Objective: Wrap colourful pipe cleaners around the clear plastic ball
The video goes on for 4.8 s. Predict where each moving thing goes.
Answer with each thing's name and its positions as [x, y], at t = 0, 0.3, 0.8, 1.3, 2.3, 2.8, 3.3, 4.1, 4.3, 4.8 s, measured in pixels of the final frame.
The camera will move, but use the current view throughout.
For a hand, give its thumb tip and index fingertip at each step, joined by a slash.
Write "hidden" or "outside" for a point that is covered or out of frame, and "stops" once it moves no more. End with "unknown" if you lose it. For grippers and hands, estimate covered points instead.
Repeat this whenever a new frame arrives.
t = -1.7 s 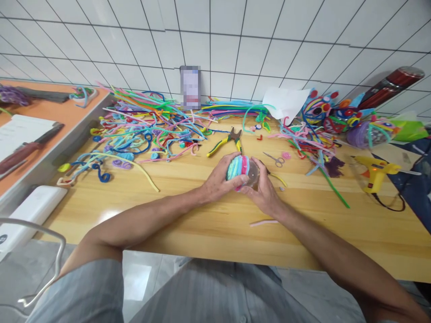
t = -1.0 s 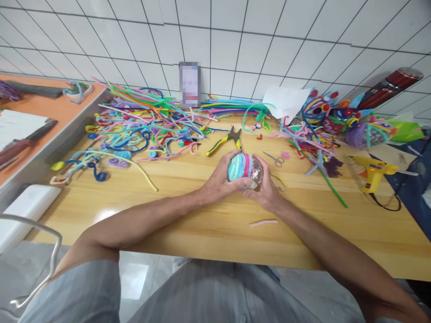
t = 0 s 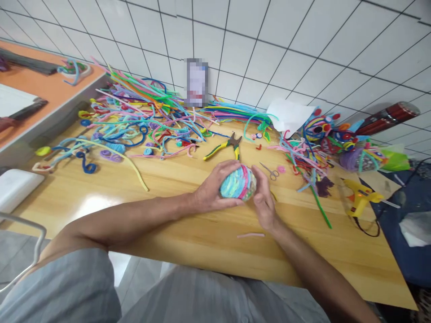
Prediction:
clear plastic ball wrapped with pipe cleaners: [238, 183] [237, 178] [235, 175] [222, 173] [213, 193] [213, 193] [213, 193] [222, 183] [239, 184] [244, 170]
small yellow needle-nose pliers: [273, 196] [273, 196] [273, 196] [273, 196] [273, 196] [273, 196] [273, 196] [284, 183] stops
left hand: [241, 207]/[242, 165] [239, 192]/[234, 159] [238, 187]/[233, 157] [242, 184]/[234, 155] [229, 131]/[224, 142] [310, 212]/[315, 179] unknown
right hand: [256, 195]/[252, 168] [234, 204]/[253, 168] [250, 188]/[257, 165] [303, 159]/[290, 159] [326, 131]/[257, 135] [224, 148]/[226, 132] [268, 150]/[259, 143] [290, 185]/[289, 187] [272, 192]/[277, 178] [251, 184]/[251, 166]

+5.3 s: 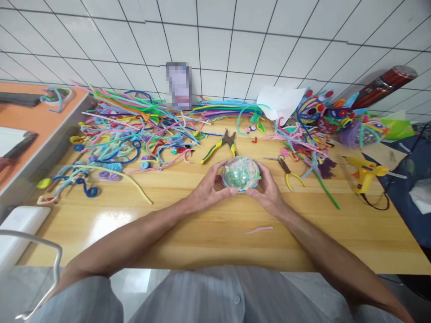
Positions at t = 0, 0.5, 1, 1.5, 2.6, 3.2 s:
clear plastic ball wrapped with pipe cleaners: [241, 175] [240, 183] [230, 189] [222, 184] [213, 182] [187, 204]
white paper tissue: [280, 101] [280, 101] [280, 101] [280, 101] [293, 96] [233, 153]
left hand: [237, 190]/[229, 161] [235, 201]/[233, 160] [237, 204]/[232, 164] [238, 204]/[232, 162] [238, 202]/[235, 163] [212, 168]/[225, 153]
right hand: [246, 191]/[251, 161] [250, 191]/[247, 166] [247, 188]/[246, 168] [290, 124]/[287, 137] [310, 88]/[305, 95] [253, 154]/[249, 156]

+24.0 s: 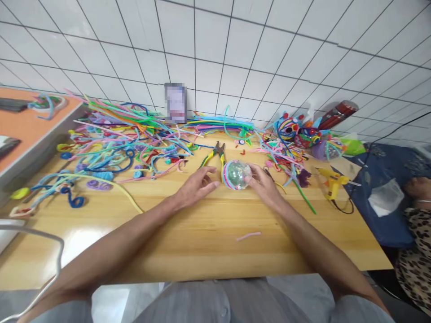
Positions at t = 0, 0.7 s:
clear plastic ball wrapped with pipe cleaners: [236, 175] [227, 188]
left hand: [218, 183]/[217, 173] [229, 208]/[224, 175]
right hand: [245, 176]/[244, 165] [230, 202]/[239, 182]

